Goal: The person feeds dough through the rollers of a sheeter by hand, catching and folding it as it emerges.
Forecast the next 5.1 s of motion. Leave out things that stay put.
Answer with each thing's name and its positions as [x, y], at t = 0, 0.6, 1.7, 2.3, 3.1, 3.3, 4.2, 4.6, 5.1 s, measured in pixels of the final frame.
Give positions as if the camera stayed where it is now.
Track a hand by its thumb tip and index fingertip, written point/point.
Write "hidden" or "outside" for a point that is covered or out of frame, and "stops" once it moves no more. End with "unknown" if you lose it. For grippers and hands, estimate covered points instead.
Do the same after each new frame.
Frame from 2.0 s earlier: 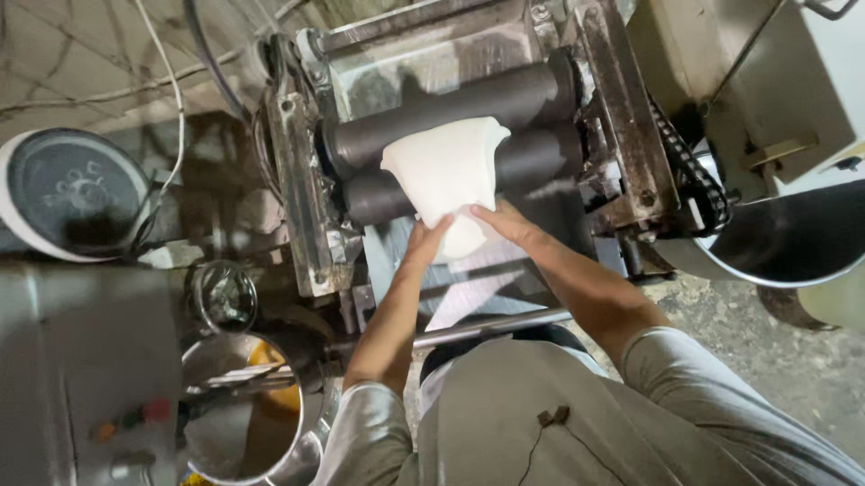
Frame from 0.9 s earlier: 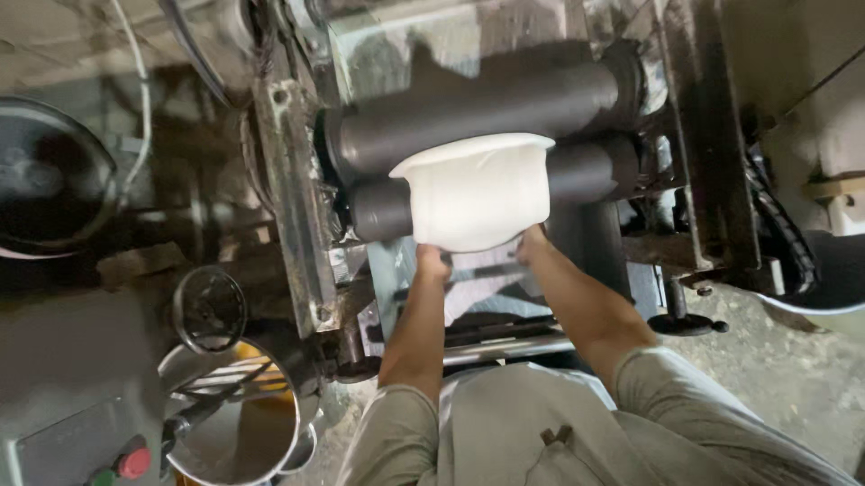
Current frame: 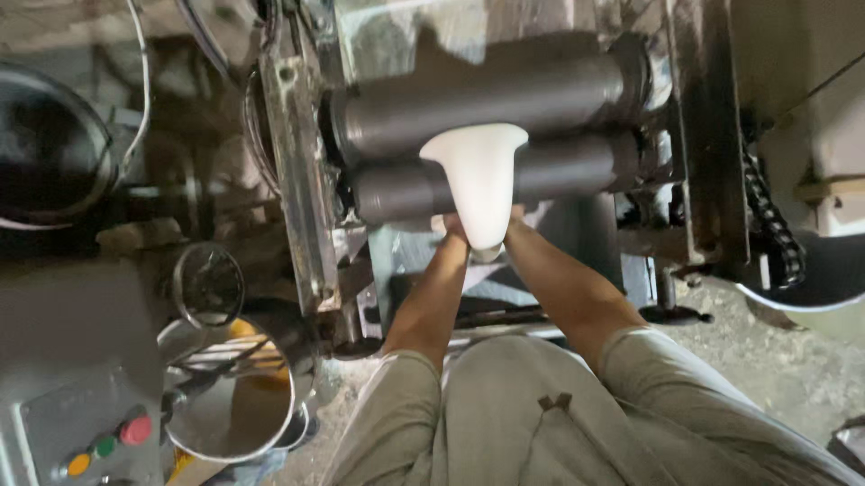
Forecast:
white dough: [478, 180] [471, 173] [485, 208] [481, 195] [468, 186] [474, 176] [482, 192] [485, 210] [484, 209]
left hand: [475, 204]/[467, 196] [452, 217]/[451, 212] [453, 245]/[475, 242] [447, 239]/[455, 241] [472, 235]/[447, 208] [467, 210]/[463, 204] [438, 267]/[406, 247] [438, 251]/[430, 247] [434, 252]/[440, 248]
right hand: [478, 196]/[477, 197] [497, 213]/[484, 217] [530, 224]/[502, 223] [524, 232]/[501, 229] [488, 244]/[498, 195] [492, 221]/[491, 201] [526, 254]/[543, 227] [527, 244]/[533, 235] [538, 230]/[535, 236]

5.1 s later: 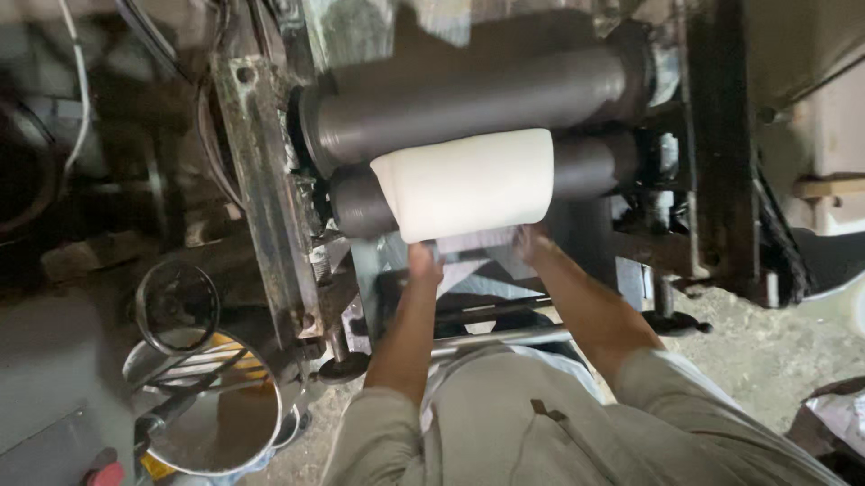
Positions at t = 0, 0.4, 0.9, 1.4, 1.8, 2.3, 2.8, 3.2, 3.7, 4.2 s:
white dough: [469, 184] [474, 202] [477, 191] [472, 180] [481, 166] [483, 234] [492, 171] [483, 222] [478, 171] [486, 160]
left hand: [417, 230]/[423, 225] [442, 202]/[452, 190] [465, 195]/[474, 191] [444, 224]/[465, 221] [455, 214]/[467, 215] [473, 295]/[477, 278] [457, 196]/[451, 183] [469, 246]/[468, 235] [479, 259]/[431, 222] [463, 183]/[459, 185]
right hand: [524, 205]/[521, 211] [484, 190]/[484, 192] [471, 194]/[465, 197] [513, 218]/[486, 219] [488, 209]/[477, 204] [526, 270]/[499, 266] [509, 196]/[493, 188] [507, 236]/[496, 237] [507, 249]/[533, 196] [505, 207]/[496, 193]

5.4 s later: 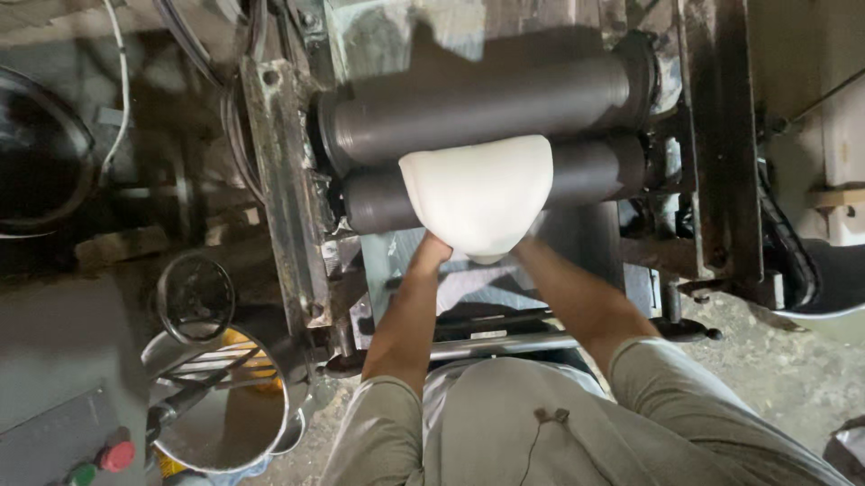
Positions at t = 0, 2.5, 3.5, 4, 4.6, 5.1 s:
white dough: [478, 193] [502, 188] [481, 168] [493, 166] [488, 184] [484, 210]
left hand: [457, 205]/[459, 192] [466, 220]/[471, 215] [469, 209]/[455, 195] [468, 168]/[470, 170] [431, 210]/[438, 197] [488, 215]/[487, 208]
right hand: [483, 193]/[475, 192] [526, 224]/[505, 223] [501, 212]/[498, 200] [524, 178]/[514, 174] [532, 193]/[517, 188] [501, 205]/[493, 200]

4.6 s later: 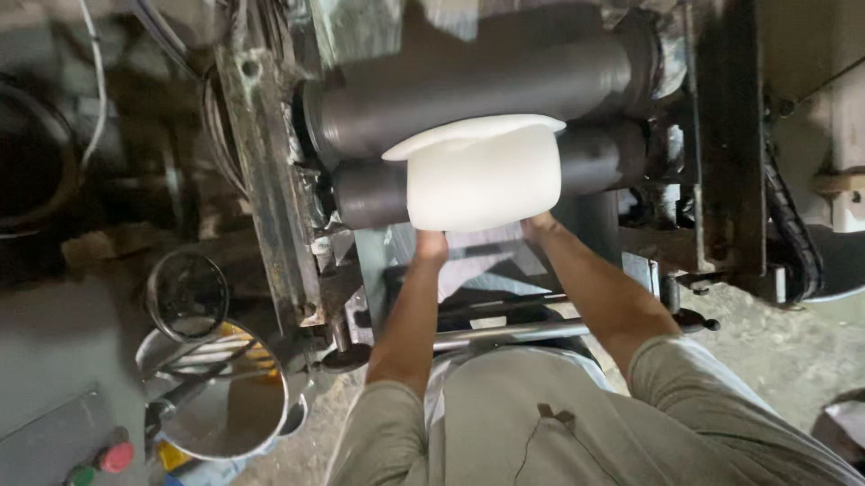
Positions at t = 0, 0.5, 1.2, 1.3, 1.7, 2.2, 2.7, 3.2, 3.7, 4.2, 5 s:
white dough: [481, 173] [478, 200] [471, 188] [465, 171] [471, 205] [478, 222] [489, 149] [484, 210] [470, 160] [492, 157] [480, 184]
left hand: [423, 201]/[431, 187] [482, 205]/[480, 197] [476, 199]/[470, 199] [473, 198]/[468, 200] [463, 260]/[469, 253] [475, 264]/[479, 249] [472, 187]/[460, 170] [459, 220]/[410, 192] [453, 202]/[444, 190] [458, 177]/[457, 164] [455, 203]/[456, 192]
right hand: [526, 181]/[511, 176] [494, 194]/[486, 189] [483, 184]/[473, 181] [486, 189]/[475, 186] [506, 250]/[489, 241] [510, 266]/[493, 252] [513, 176]/[496, 170] [537, 227]/[534, 192] [497, 205]/[491, 194] [539, 174]/[528, 167] [487, 193]/[481, 188]

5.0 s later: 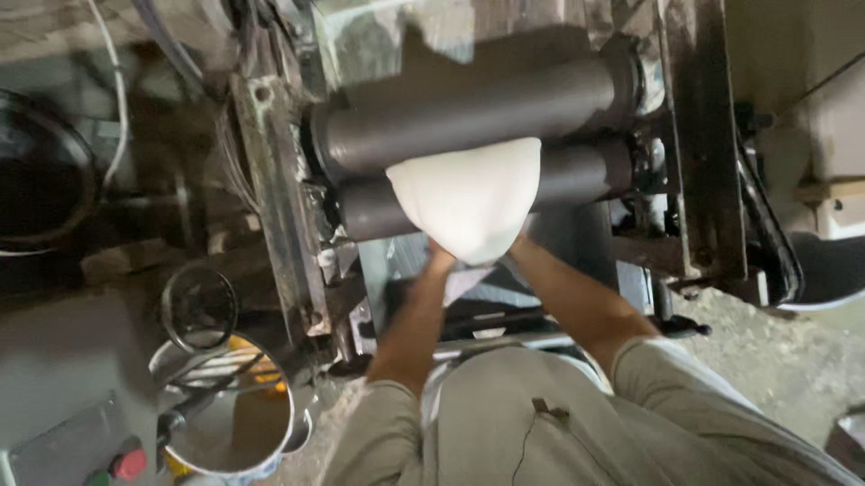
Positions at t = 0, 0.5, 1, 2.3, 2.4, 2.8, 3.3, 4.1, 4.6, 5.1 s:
white dough: [470, 194] [480, 192] [475, 181] [479, 192] [479, 166] [480, 214] [465, 187] [477, 175] [479, 196] [481, 206]
left hand: [447, 212]/[448, 203] [458, 206]/[452, 209] [454, 213]/[456, 220] [456, 202]/[452, 197] [461, 200]/[458, 195] [467, 212]/[450, 196] [465, 245]/[441, 218] [439, 238]/[435, 215] [434, 221]/[436, 211] [482, 216]/[477, 212]
right hand: [478, 202]/[472, 198] [473, 199]/[472, 200] [485, 203]/[483, 209] [519, 173]/[505, 165] [517, 180]/[502, 170] [518, 204]/[499, 195] [490, 245]/[494, 205] [530, 223]/[527, 202] [513, 204]/[494, 208] [485, 207]/[467, 212]

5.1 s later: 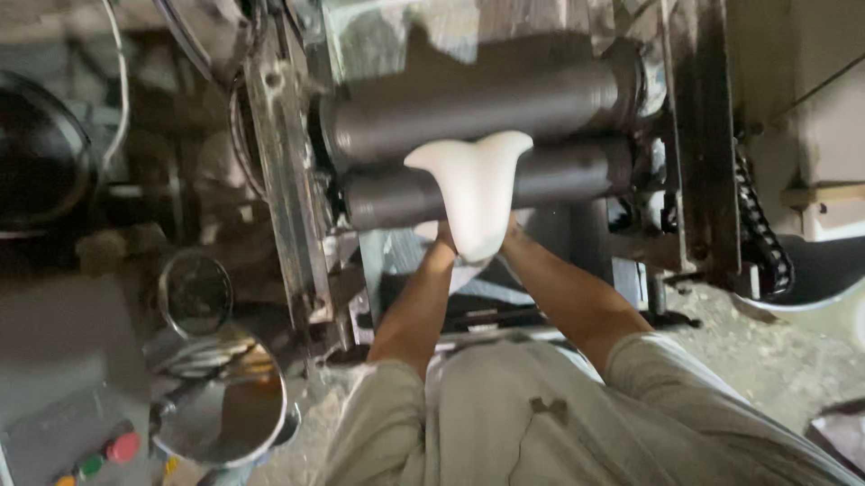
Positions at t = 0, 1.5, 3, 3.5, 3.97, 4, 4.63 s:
white dough: [474, 189] [471, 173] [474, 172] [482, 156] [475, 159] [474, 157] [478, 185]
left hand: [476, 199]/[470, 195] [487, 254]/[477, 246] [462, 257]/[413, 224] [472, 187]/[457, 180] [421, 210]/[420, 193] [415, 224]/[412, 204] [472, 207]/[473, 199]
right hand: [478, 190]/[460, 194] [481, 259]/[482, 249] [503, 253]/[529, 208] [504, 193]/[498, 181] [539, 190]/[530, 178] [545, 199]/[536, 184] [503, 180]/[485, 182]

